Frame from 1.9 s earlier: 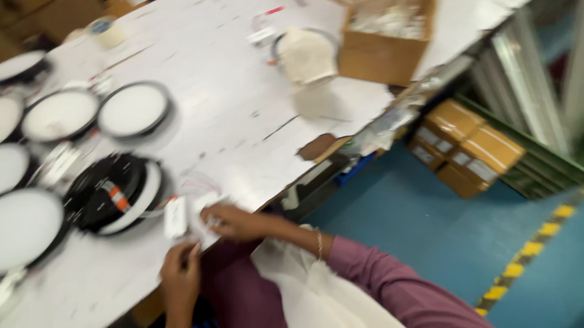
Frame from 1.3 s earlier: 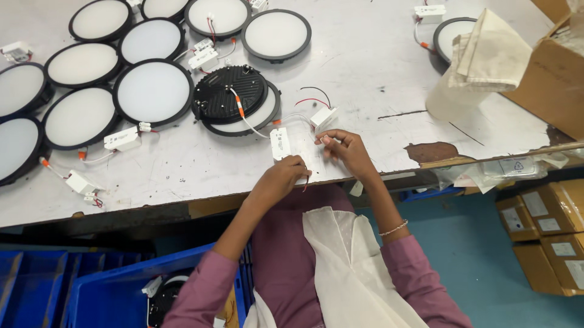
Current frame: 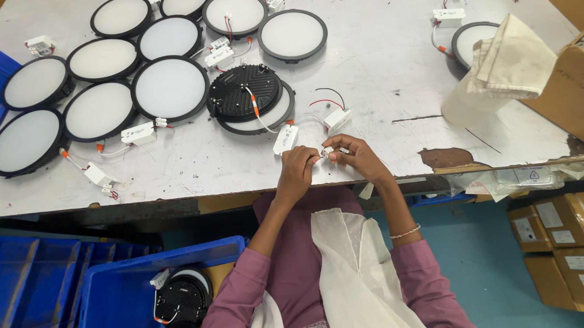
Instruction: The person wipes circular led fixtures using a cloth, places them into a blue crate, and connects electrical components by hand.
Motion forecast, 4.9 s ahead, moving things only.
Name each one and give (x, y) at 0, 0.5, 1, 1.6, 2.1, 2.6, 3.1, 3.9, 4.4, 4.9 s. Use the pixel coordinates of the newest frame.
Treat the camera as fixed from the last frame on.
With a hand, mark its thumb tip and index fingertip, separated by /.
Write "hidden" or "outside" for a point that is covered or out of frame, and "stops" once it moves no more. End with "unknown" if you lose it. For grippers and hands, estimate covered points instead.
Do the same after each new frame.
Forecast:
white LED driver box with wires: (338, 119) (338, 119) (338, 119) (338, 119) (338, 119) (338, 119) (338, 119) (333, 142) (332, 133) (327, 131)
small white wire connector: (327, 150) (327, 153) (326, 152) (334, 141) (330, 147) (330, 151) (327, 151) (305, 158) (292, 162) (292, 162)
left hand: (317, 158)/(316, 158) (316, 157)/(316, 157) (318, 157)/(317, 157) (308, 163)/(309, 156) (317, 151)/(317, 146) (319, 155)/(320, 156) (322, 155)/(322, 155) (308, 157)/(296, 141) (333, 148)/(338, 138) (354, 149)/(355, 135)
right hand: (329, 158)/(324, 147) (328, 161)/(326, 152) (326, 159)/(324, 152) (333, 146)/(332, 139) (330, 152)/(328, 146) (332, 151)/(328, 151) (327, 153)/(326, 152) (341, 133)/(345, 129) (358, 136)/(357, 139) (358, 138)/(353, 142)

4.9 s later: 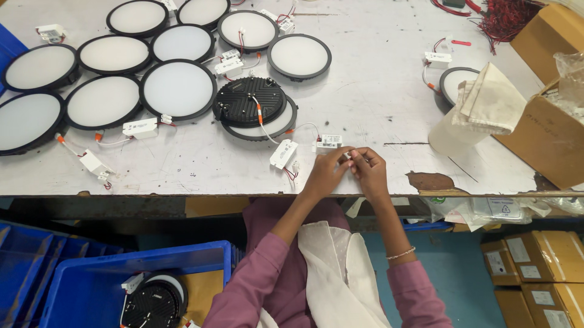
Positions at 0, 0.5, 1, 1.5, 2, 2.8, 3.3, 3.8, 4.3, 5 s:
small white wire connector: (348, 156) (360, 156) (352, 156) (351, 154) (350, 154) (351, 155) (350, 157) (351, 158) (348, 160) (356, 159)
left hand: (351, 163)/(353, 149) (342, 159)/(344, 152) (340, 157)/(340, 157) (338, 158)/(337, 155) (338, 158)/(337, 156) (341, 160)/(339, 157) (340, 160)/(338, 159) (343, 162)/(342, 163) (343, 165)/(340, 165) (256, 144)/(245, 102)
right hand: (355, 153)/(350, 157) (359, 157)/(355, 145) (357, 157)/(351, 149) (353, 159)/(352, 150) (353, 159)/(349, 150) (351, 160)/(348, 153) (349, 161)/(346, 155) (353, 158)/(348, 155) (347, 164)/(342, 160) (358, 159)/(354, 154)

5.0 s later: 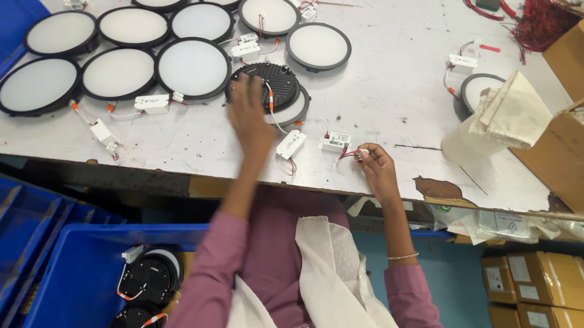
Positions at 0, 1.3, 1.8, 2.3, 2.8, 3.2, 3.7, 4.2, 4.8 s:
round black-rimmed LED fixture with cool white face: (265, 87) (316, 132) (357, 151) (352, 154) (351, 156) (351, 157) (349, 156) (349, 154) (348, 161)
white LED driver box with wires: (336, 141) (345, 115) stops
folded cream cloth: (509, 106) (509, 106) (509, 106) (506, 90) (517, 117) (527, 160) (542, 121) (461, 167) (349, 173)
translucent white plastic bottle: (473, 136) (473, 136) (473, 136) (470, 136) (484, 138) (541, 120) (500, 143) (496, 140) (496, 140)
left hand: (263, 128)/(256, 84) (304, 104)/(288, 95) (334, 136)/(326, 127) (326, 143)/(318, 135) (323, 143)/(316, 135) (322, 144)/(314, 131) (318, 140)/(321, 128) (317, 139)/(322, 128) (313, 136)/(327, 131)
right hand: (364, 153)/(361, 148) (392, 152)/(398, 143) (391, 167)/(391, 162) (472, 105)/(508, 81) (528, 101)/(537, 105) (524, 126)/(506, 128) (570, 108)/(566, 103) (490, 168)/(466, 144) (336, 179)/(353, 155)

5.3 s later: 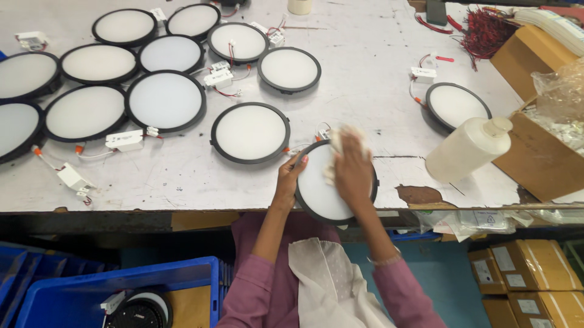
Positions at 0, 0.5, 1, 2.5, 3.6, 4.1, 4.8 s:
round black-rimmed LED fixture with cool white face: (336, 181) (337, 180) (336, 176) (335, 176) (345, 186) stops
folded cream cloth: (347, 153) (310, 154) (305, 159) (358, 190) (304, 184) (306, 183) (323, 160)
left hand: (305, 159)/(310, 152) (295, 154)/(310, 154) (286, 154)/(301, 153) (302, 155)/(308, 149) (287, 156)/(300, 156) (315, 225)/(321, 218) (346, 231)/(347, 221)
right hand: (339, 154)/(346, 133) (303, 161)/(303, 137) (298, 174)/(297, 148) (356, 197)/(364, 174) (302, 194)/(296, 171) (302, 192)/(296, 170) (309, 165)/(313, 139)

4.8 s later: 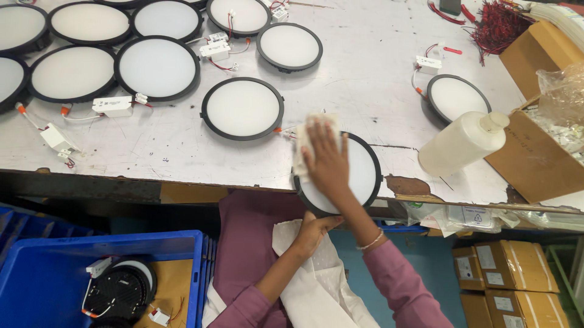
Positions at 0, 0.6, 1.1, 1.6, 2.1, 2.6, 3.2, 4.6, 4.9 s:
round black-rimmed LED fixture with cool white face: (339, 175) (339, 174) (337, 177) (338, 174) (360, 120) stops
round dark-rimmed LED fixture with warm white face: (242, 108) (242, 108) (242, 108) (242, 108) (242, 108) (243, 111) (266, 145) (257, 146) (252, 144)
folded cream cloth: (316, 144) (360, 187) (325, 139) (389, 173) (415, 159) (408, 164) (249, 169) (232, 129) (288, 154)
left hand: (335, 218)/(337, 208) (340, 221)/(337, 203) (338, 222)/(333, 199) (335, 202)/(332, 191) (362, 148)/(351, 167) (220, 99)/(210, 97) (234, 139)/(248, 137) (217, 137)/(235, 128) (211, 126)/(240, 126)
right hand: (303, 148)/(309, 122) (349, 203)/(358, 175) (315, 151)/(319, 124) (400, 171)/(392, 170) (429, 162)/(413, 168) (425, 168)/(411, 166) (258, 158)/(258, 136) (234, 123)/(236, 99) (290, 148)/(301, 128)

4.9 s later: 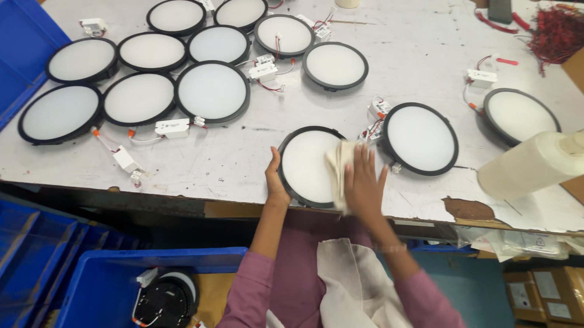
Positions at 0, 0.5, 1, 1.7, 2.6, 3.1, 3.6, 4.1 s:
round dark-rimmed LED fixture with warm white face: (317, 166) (319, 164) (321, 162) (322, 167) (324, 168) (325, 167) (328, 172) (323, 176)
folded cream cloth: (345, 173) (345, 178) (305, 197) (314, 141) (329, 148) (289, 146) (329, 200) (316, 154)
left hand: (272, 147)/(296, 145) (275, 145)/(298, 146) (277, 144)/(304, 144) (282, 144)/(299, 144) (285, 146)/(301, 145) (281, 150)/(291, 141) (288, 151)/(297, 145) (287, 154)/(290, 145)
right hand: (348, 167)/(358, 146) (349, 174)/(364, 155) (312, 193)/(317, 168) (318, 136)/(321, 116) (335, 140)/(344, 121) (292, 142)/(293, 120) (334, 192)/(340, 170) (321, 147)/(323, 131)

